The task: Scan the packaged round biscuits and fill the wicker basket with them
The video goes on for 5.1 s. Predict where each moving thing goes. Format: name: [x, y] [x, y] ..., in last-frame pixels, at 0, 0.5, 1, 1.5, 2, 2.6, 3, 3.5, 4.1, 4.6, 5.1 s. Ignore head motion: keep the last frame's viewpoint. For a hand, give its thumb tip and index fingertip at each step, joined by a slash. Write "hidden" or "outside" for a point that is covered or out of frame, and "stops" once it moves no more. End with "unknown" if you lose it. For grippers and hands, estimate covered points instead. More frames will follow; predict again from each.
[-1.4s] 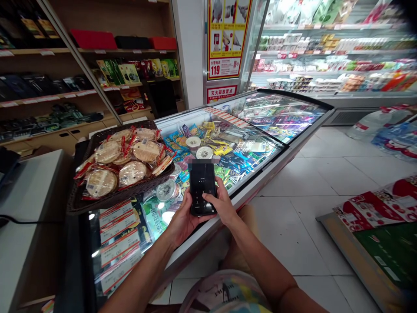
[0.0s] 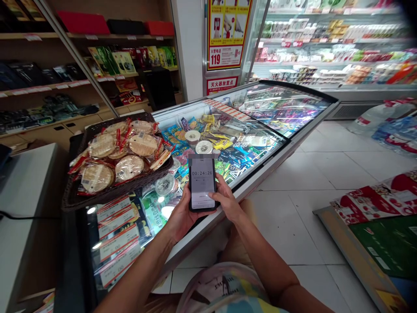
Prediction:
right hand: [207, 192]/[209, 173] [213, 188]/[211, 170] [203, 188]/[201, 166] [220, 192]/[213, 182] [225, 192]/[217, 185] [228, 190]/[222, 184] [228, 190]/[222, 185] [213, 187]/[211, 178] [206, 195]/[208, 181] stops

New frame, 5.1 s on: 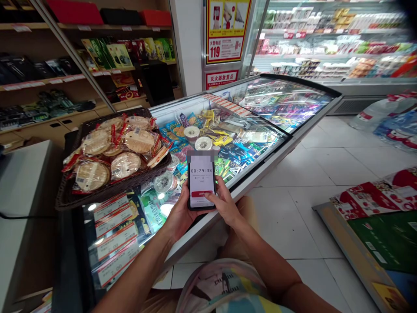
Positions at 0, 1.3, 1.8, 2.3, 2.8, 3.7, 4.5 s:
black smartphone: [201, 180] [203, 181] [166, 197] [79, 233] hidden outside [1, 188]
left hand: [188, 184]/[200, 176] [185, 192]/[199, 188] unknown
right hand: [205, 193]/[207, 179] [219, 193]/[209, 176] unknown

